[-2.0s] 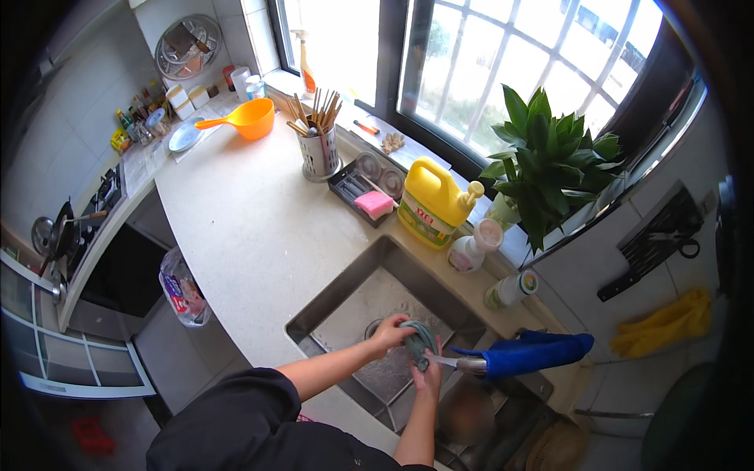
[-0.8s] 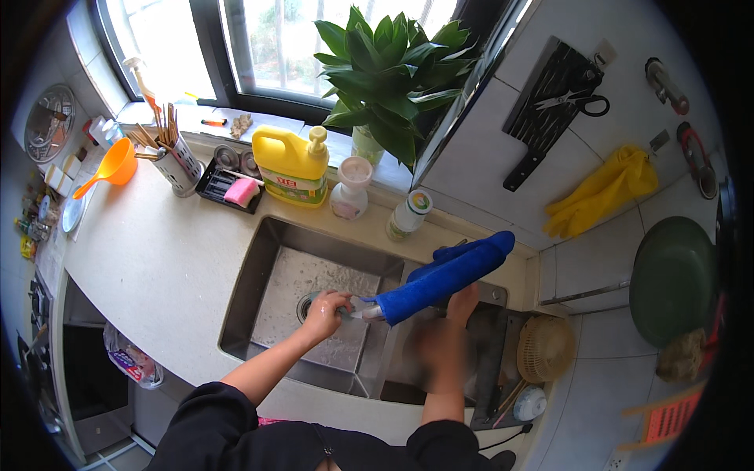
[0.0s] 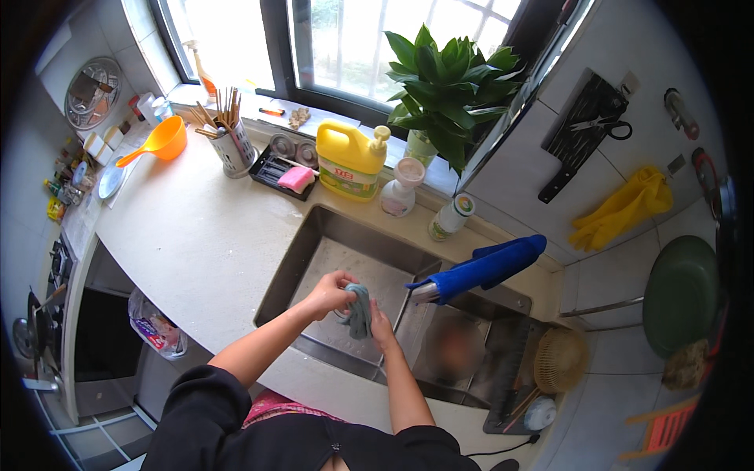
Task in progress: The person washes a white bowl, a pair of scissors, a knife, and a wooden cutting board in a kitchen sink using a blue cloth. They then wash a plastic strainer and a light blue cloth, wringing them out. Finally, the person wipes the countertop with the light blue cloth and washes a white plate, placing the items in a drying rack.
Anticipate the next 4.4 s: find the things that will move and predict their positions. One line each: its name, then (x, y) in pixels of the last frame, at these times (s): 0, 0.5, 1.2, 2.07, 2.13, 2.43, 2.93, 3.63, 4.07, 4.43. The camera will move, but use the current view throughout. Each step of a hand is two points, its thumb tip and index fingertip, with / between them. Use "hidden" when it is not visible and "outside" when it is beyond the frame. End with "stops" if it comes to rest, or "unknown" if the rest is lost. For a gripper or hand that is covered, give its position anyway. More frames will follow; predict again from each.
light blue cloth: (358, 310) (352, 330) (355, 292) (358, 324) (358, 327) (380, 353) (408, 345) (379, 399) (375, 388) (383, 391)
left hand: (355, 298)/(357, 285) (334, 311)/(341, 305) (361, 297)/(354, 297) (347, 315)/(351, 303) (347, 320)/(351, 298) (372, 339)/(376, 323) (386, 334)/(396, 297) (312, 417)/(327, 415) (332, 368)/(333, 363) (345, 372)/(346, 370)
right hand: (374, 300)/(356, 300) (360, 322)/(347, 317) (331, 311)/(334, 311) (377, 327)/(378, 319) (385, 326)/(386, 319) (385, 334)/(390, 328) (436, 337)/(427, 330) (421, 458)/(419, 446) (417, 390)/(426, 386) (418, 396)/(423, 390)

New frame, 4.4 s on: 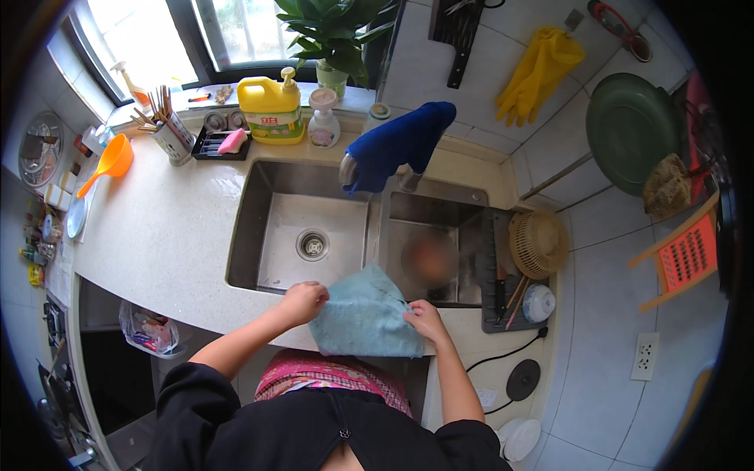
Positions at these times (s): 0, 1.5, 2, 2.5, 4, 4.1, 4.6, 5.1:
light blue cloth: (366, 314) (361, 322) (326, 280) (345, 316) outside outside outside outside
left hand: (323, 303)/(323, 301) (306, 265)/(309, 258) (316, 220)/(324, 218) (368, 323)/(378, 324) outside outside outside unknown
right hand: (403, 312)/(408, 306) (401, 323)/(404, 320) (307, 256)/(311, 250) (359, 382)/(359, 363) outside outside outside outside

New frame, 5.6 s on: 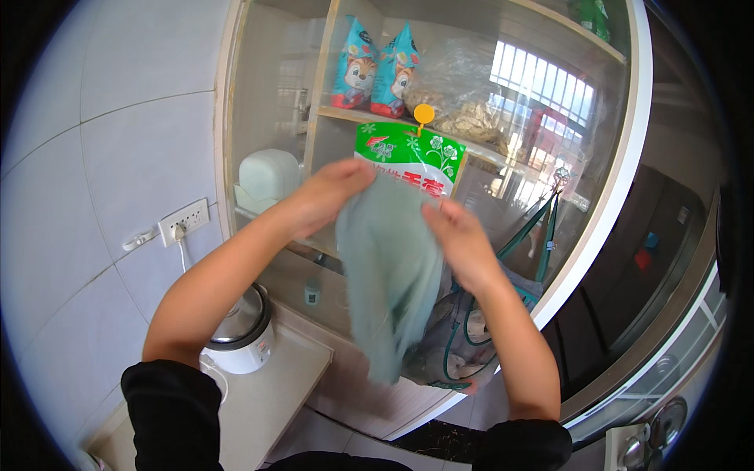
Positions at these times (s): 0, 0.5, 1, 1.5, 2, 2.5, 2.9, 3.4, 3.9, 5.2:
light blue cloth: (389, 265) (401, 221) (408, 223) (398, 223) stops
left hand: (377, 176)/(384, 181) (393, 142)/(394, 137) (380, 153)/(378, 156) (334, 313)/(340, 305) outside unknown
right hand: (430, 209)/(426, 222) (444, 151)/(450, 149) (446, 163)/(453, 158) (390, 372)/(384, 359) outside unknown

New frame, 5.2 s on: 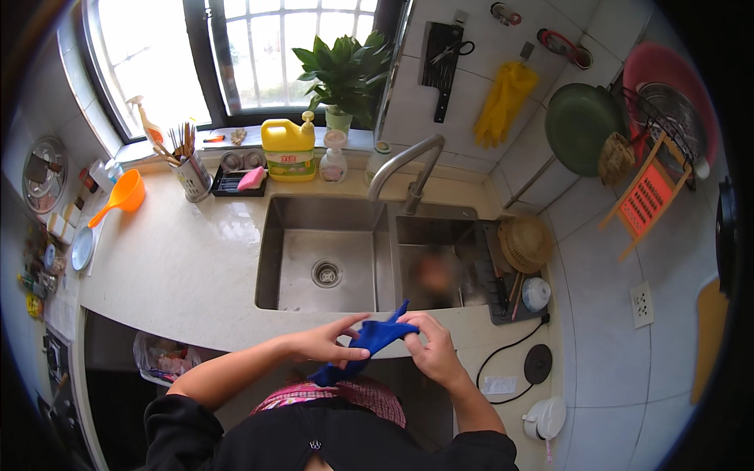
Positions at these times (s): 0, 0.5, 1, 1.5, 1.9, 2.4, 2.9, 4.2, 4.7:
light blue cloth: hidden hidden hidden hidden hidden hidden hidden (310, 435) (473, 353)
dark blue cloth: (368, 341) (457, 265) (406, 171) (411, 176) (416, 170) stops
left hand: (367, 358)/(371, 326) (430, 260)/(425, 252) (384, 156)/(380, 142) (371, 171)/(384, 161) (412, 304)/(427, 301) (340, 453)/(344, 445) outside (321, 462)/(326, 442) (364, 387)/(364, 375)
right hand: (408, 328)/(406, 323) (501, 239)/(507, 240) (440, 113)/(440, 106) (435, 139)/(429, 135) (485, 339)/(481, 328) unknown

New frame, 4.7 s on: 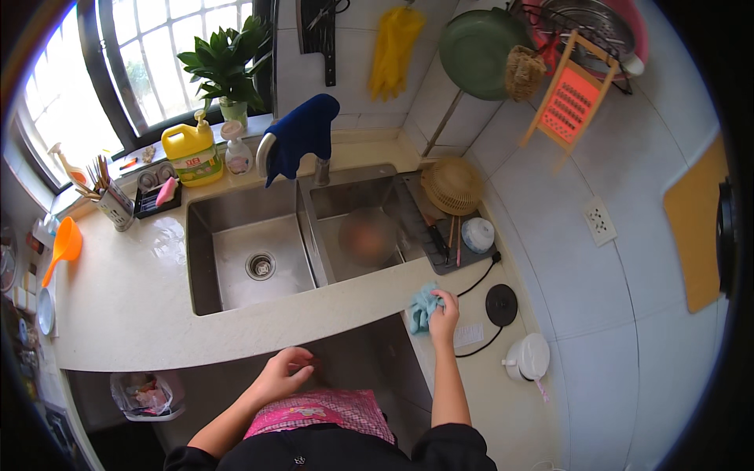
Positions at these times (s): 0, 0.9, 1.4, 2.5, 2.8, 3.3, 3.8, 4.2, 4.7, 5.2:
light blue cloth: (423, 309) (345, 278) (271, 267) (222, 315) (190, 310) (196, 276) (202, 270) (122, 338) (144, 286) (213, 231)
left hand: (311, 369)/(309, 357) (250, 383)/(248, 377) (232, 412)/(229, 406) (258, 452)/(253, 446) (234, 449)/(230, 443) (160, 421)/(157, 414) (149, 409)/(147, 402) (130, 388)/(130, 380) (126, 381)/(126, 376) (117, 387)/(117, 382)
right hand: (438, 303)/(435, 294) (353, 276)/(351, 260) (284, 265)/(282, 249) (223, 325)/(212, 314) (188, 315)/(177, 301) (187, 272)/(188, 261) (197, 270)/(192, 256) (117, 339)/(108, 336) (134, 292)/(129, 280) (198, 226)/(204, 215)

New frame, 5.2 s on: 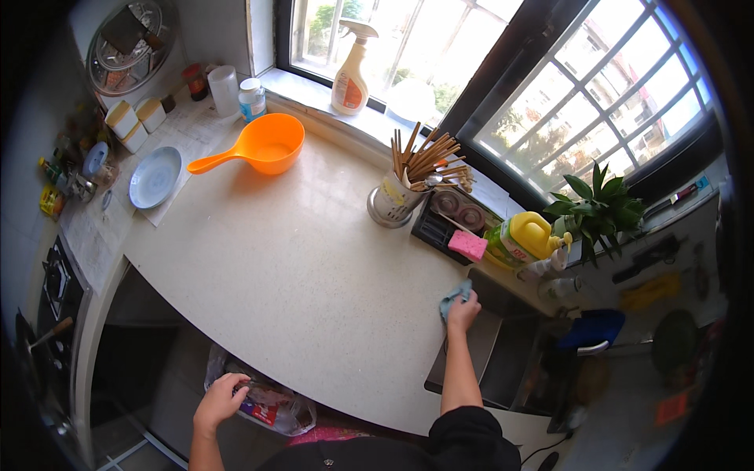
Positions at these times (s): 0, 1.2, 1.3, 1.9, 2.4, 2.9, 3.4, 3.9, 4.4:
light blue cloth: (456, 300) (451, 354) (445, 352) (398, 329) (419, 340) (392, 339) stops
white plate with blue pattern: (155, 178) (157, 179) (153, 183) (192, 320) (388, 421) (483, 389) (514, 367) (520, 357) (521, 354)
left hand: (246, 389)/(246, 379) (164, 200)/(168, 199) (159, 207)/(161, 208) (184, 361)/(174, 330) (321, 438)/(307, 398) (425, 401)/(431, 376) (472, 379)/(473, 362) (482, 373)/(481, 361) (477, 370)/(477, 356)
right hand: (458, 295)/(469, 289) (449, 354)/(454, 347) (444, 354)/(448, 346) (399, 347)/(395, 327) (432, 368)/(444, 339) (512, 381)/(504, 381) (561, 320)/(563, 314) (551, 304)/(550, 300) (492, 365)/(493, 359)

